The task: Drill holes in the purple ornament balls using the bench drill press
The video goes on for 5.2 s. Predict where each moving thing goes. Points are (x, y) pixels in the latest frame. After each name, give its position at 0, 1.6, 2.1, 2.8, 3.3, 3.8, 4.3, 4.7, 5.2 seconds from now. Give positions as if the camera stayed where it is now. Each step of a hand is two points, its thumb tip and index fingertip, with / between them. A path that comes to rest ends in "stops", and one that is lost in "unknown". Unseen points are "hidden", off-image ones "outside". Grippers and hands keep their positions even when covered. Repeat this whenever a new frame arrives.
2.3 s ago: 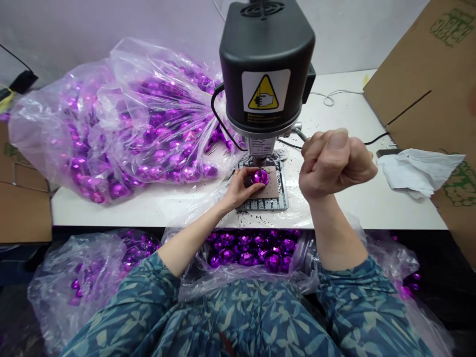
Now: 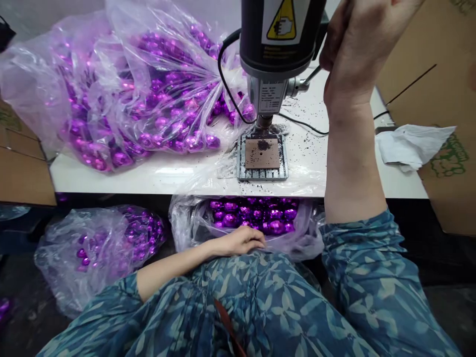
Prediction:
drill press feed lever: hidden (321, 52) (323, 47) (318, 53) (318, 57) (317, 56) (317, 61) (314, 66) (310, 81)
purple ornament ball: hidden hidden hidden (219, 115) (242, 136) (257, 141) (264, 147) stops
left hand: (263, 247)/(264, 252) (218, 129)/(223, 124) unknown

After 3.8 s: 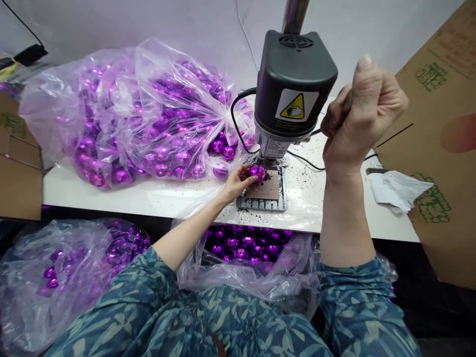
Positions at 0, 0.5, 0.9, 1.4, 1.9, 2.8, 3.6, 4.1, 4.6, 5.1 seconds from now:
drill press feed lever: (317, 131) (317, 132) (314, 137) (310, 145) (310, 146) (315, 133) (317, 135) (318, 135) (313, 143) (312, 148)
purple ornament ball: (257, 174) (263, 179) (265, 180) (264, 180) (265, 180) hidden hidden hidden hidden hidden
purple ornament ball: (229, 153) (229, 153) (229, 153) (229, 153) (229, 153) (229, 149) (259, 175) (265, 179) stops
left hand: (259, 176)/(255, 166) (266, 188)/(262, 171) (266, 189)/(263, 173) (267, 189)/(262, 173) (267, 188)/(262, 173) (233, 157)/(235, 145) (259, 176)/(255, 168) (266, 188)/(263, 172) stops
right hand: (386, 35)/(354, 108) (369, 57)/(353, 108) (368, 83)/(343, 133) (346, 142)/(333, 171) (342, 139)/(328, 170) (367, 67)/(339, 119) (373, 75)/(345, 122) (370, 79)/(343, 126) (352, 132)/(335, 166) (331, 160)/(328, 182)

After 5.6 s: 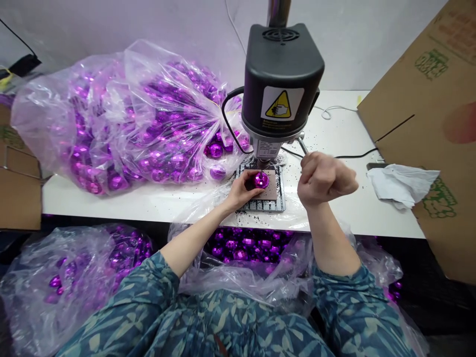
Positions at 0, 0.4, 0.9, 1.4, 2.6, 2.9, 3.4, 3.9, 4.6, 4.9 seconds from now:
drill press feed lever: (303, 147) (307, 131) (308, 129) (308, 131) (307, 133) (305, 140) (304, 144) (308, 132) (304, 142) (301, 146)
purple ornament ball: (261, 180) (255, 243) hidden hidden hidden hidden hidden hidden hidden hidden
purple ornament ball: (216, 150) (216, 150) (217, 142) (248, 171) (263, 177) stops
left hand: (264, 189)/(259, 172) (260, 254)/(259, 234) (221, 154)/(224, 144) (249, 172)/(246, 165) (265, 187)/(261, 172) stops
right hand: (323, 152)/(320, 179) (356, 57)/(332, 115) (360, 61)/(332, 119) (362, 64)/(333, 118) (357, 81)/(337, 134) (343, 127)/(329, 164) (325, 156)/(326, 179) (348, 84)/(329, 137) (331, 146)/(327, 175) (319, 161)/(323, 183)

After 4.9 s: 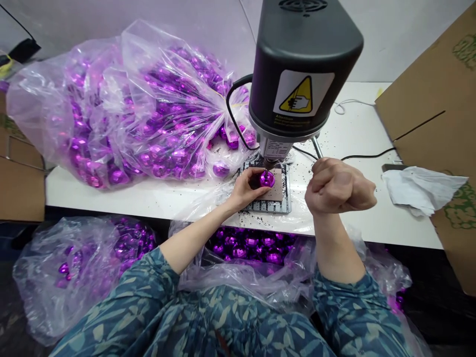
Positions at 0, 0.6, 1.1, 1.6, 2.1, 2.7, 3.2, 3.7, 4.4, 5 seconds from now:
drill press feed lever: (317, 148) (325, 131) (327, 130) (326, 132) (329, 136) (330, 136) (323, 142) (319, 147) (325, 132) (327, 130)
purple ornament ball: (233, 143) (233, 143) (232, 137) (236, 157) (251, 171) (265, 179) (266, 180) (266, 180) hidden hidden
left hand: (270, 188)/(263, 172) (246, 195)/(248, 192) (238, 145)/(237, 133) (229, 148)/(238, 153) (251, 172)/(249, 163) (267, 189)/(262, 171) (268, 191)/(264, 171) (268, 190)/(263, 172) (245, 208)/(248, 200) unknown
right hand: (339, 167)/(339, 192) (419, 50)/(360, 132) (421, 55)/(360, 140) (415, 69)/(357, 142) (418, 76)/(363, 143) (419, 81)/(366, 146) (371, 138)/(347, 177) (341, 168)/(342, 192) (414, 64)/(359, 139) (411, 75)/(354, 146)

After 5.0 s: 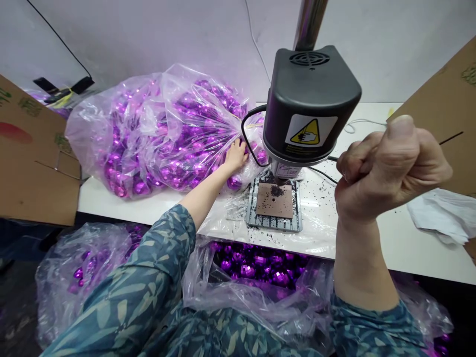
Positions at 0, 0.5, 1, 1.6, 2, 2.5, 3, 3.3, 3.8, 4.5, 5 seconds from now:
drill press feed lever: (334, 159) (335, 159) (335, 164) (337, 164) (336, 163) (334, 167) (328, 171) (329, 172) (335, 156) stops
purple ornament ball: hidden (240, 160) (262, 187) (274, 195) (275, 196) (276, 197) (277, 198) (277, 197) (265, 233) hidden hidden
right hand: (404, 122)/(361, 173) (402, 127)/(361, 176) (403, 128)/(367, 176) (405, 128)/(368, 177) (401, 130)/(368, 179) (384, 157)/(361, 195) (355, 191)/(347, 211) (354, 188)/(345, 210) (408, 84)/(370, 141) (407, 79)/(367, 142) (410, 84)/(370, 143)

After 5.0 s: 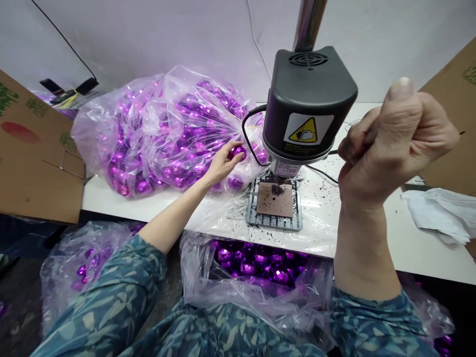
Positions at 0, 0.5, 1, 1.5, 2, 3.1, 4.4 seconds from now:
drill press feed lever: (334, 152) (333, 155) (335, 157) (335, 158) (330, 166) (334, 161) (332, 157)
purple ornament ball: (238, 153) (255, 183) (270, 188) (276, 195) (276, 196) (271, 203) hidden
left hand: (243, 154)/(245, 146) (256, 178)/(254, 175) (272, 197)/(266, 183) (281, 206)/(274, 189) (282, 205)/(274, 189) (277, 212)/(268, 199) unknown
right hand: (405, 84)/(367, 142) (404, 90)/(365, 145) (403, 95)/(369, 143) (405, 98)/(370, 147) (384, 150)/(357, 191) (393, 115)/(362, 166) (400, 120)/(359, 170)

